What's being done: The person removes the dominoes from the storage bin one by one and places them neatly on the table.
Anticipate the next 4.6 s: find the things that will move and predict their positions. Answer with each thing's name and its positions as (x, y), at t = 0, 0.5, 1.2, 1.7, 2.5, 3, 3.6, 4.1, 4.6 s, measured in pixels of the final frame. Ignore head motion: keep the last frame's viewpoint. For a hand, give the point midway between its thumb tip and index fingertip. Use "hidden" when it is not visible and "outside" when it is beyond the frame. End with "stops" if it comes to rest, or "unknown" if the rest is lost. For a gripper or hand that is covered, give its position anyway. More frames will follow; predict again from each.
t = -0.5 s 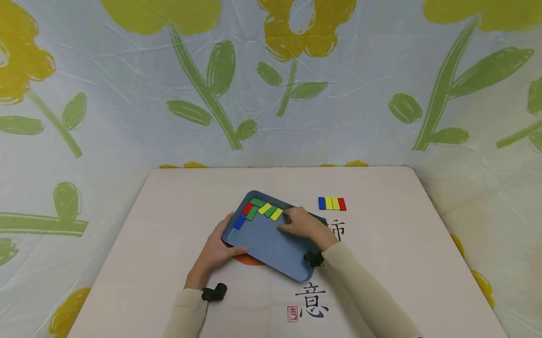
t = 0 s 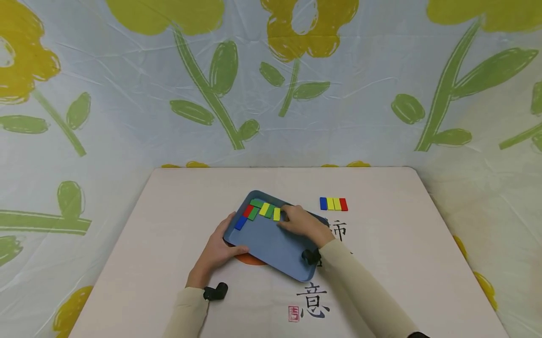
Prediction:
yellow domino: (277, 214) (277, 217) (278, 218) (287, 212) (322, 199) (348, 200) stops
right hand: (278, 218) (276, 219) (278, 221) (286, 215) (322, 202) (350, 202) (353, 204) stops

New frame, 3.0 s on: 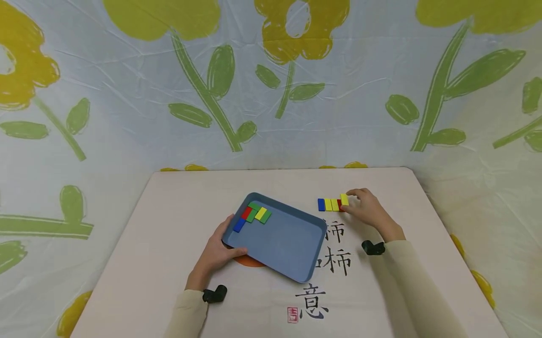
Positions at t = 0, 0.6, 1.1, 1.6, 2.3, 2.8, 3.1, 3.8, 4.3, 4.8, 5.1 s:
right hand: (346, 202) (350, 204) (350, 206) (349, 206) (325, 196) (295, 198) (279, 209) (270, 220) stops

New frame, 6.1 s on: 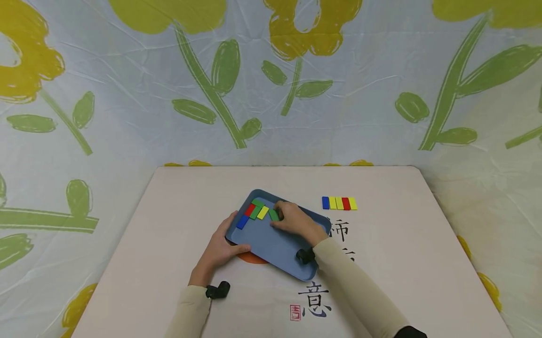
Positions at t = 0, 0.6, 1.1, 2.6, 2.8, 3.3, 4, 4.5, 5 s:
green domino: (274, 215) (279, 212) (297, 203) (360, 202) stops
right hand: (272, 217) (278, 215) (297, 206) (361, 204) (361, 204) (359, 202) (313, 196) (286, 203) (272, 215)

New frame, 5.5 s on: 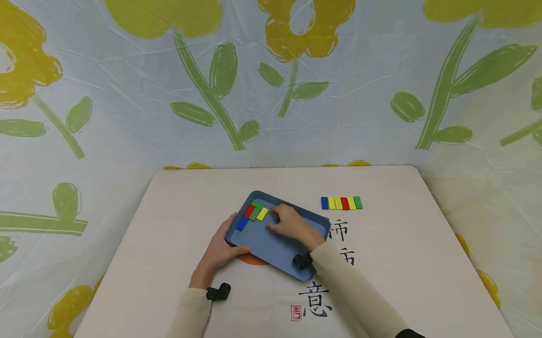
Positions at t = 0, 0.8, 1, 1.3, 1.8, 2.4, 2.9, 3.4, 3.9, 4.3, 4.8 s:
yellow domino: (263, 214) (263, 214) (262, 214) (264, 214) (266, 215) (265, 216) (268, 215) (288, 204) (333, 198) (361, 201) (365, 201)
right hand: (268, 220) (266, 220) (263, 217) (264, 215) (265, 217) (264, 217) (266, 218) (287, 207) (333, 201) (362, 203) (366, 203)

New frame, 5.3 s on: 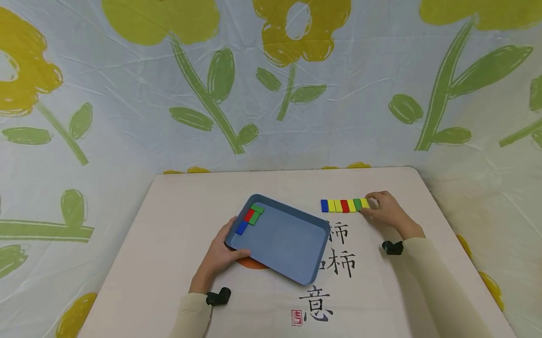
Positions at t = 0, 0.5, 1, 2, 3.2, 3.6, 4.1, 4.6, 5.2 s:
green domino: (257, 208) (257, 208) (257, 208) (257, 208) (256, 209) (256, 210) (258, 210) (266, 212) (292, 204)
right hand: (366, 205) (357, 198) (325, 196) (264, 213) (258, 210) (255, 209) (255, 209) (263, 209) (291, 199)

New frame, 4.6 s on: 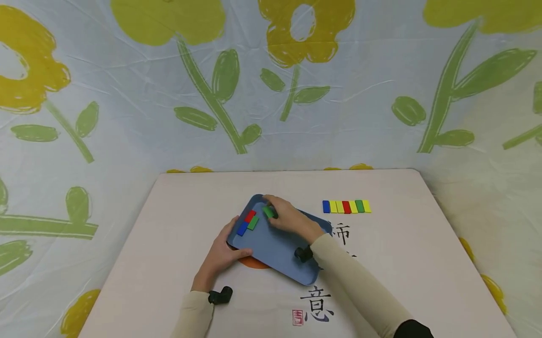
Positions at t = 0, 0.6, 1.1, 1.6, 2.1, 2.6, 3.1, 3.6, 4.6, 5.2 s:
green domino: (268, 212) (294, 204) (333, 204) (364, 204) (375, 206) stops
right hand: (266, 208) (293, 199) (334, 199) (366, 199) (377, 202) (378, 202) (379, 201) (345, 197) (272, 222) (258, 226)

